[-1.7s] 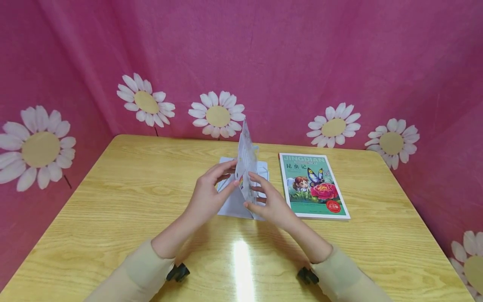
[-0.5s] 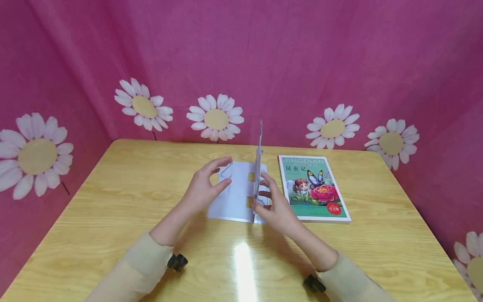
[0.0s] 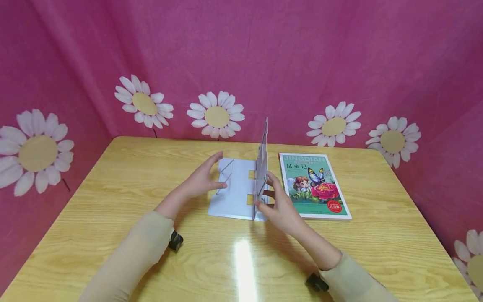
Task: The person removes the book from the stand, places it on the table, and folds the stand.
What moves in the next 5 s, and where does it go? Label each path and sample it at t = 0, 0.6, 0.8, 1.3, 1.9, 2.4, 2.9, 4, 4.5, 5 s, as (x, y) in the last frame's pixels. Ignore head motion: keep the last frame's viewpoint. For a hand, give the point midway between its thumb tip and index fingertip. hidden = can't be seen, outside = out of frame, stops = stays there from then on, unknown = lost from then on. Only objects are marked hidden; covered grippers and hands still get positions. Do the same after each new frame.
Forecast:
left hand: (229, 167) (228, 179) (228, 179) (228, 180) (230, 181) (231, 183) (231, 184) (226, 167) (239, 160) (253, 158)

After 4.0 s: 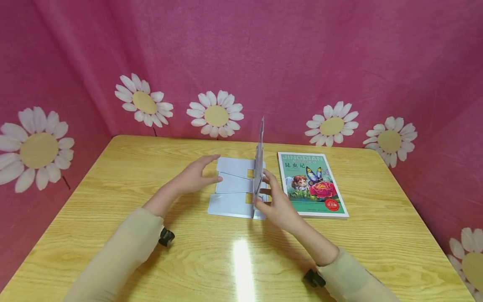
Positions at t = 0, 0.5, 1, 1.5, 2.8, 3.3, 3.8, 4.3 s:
white unicorn-print folding book stand: (249, 179) (249, 179) (249, 177) (246, 176) (236, 178) (231, 180) (230, 182) (228, 184)
left hand: (225, 166) (238, 159) (252, 156) (246, 157) (210, 165) (201, 173) (197, 178) (196, 184)
right hand: (260, 183) (256, 182) (252, 182) (249, 184) (265, 174) (263, 176) (262, 179) (261, 180)

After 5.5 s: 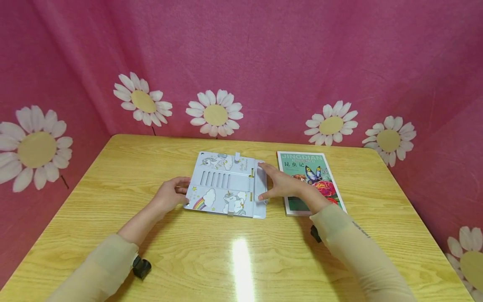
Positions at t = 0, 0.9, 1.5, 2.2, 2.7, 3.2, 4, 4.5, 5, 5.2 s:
left hand: (195, 188) (199, 186) (198, 186) (198, 186) (207, 184) (236, 200) (238, 206) (241, 193) (241, 160) (241, 157)

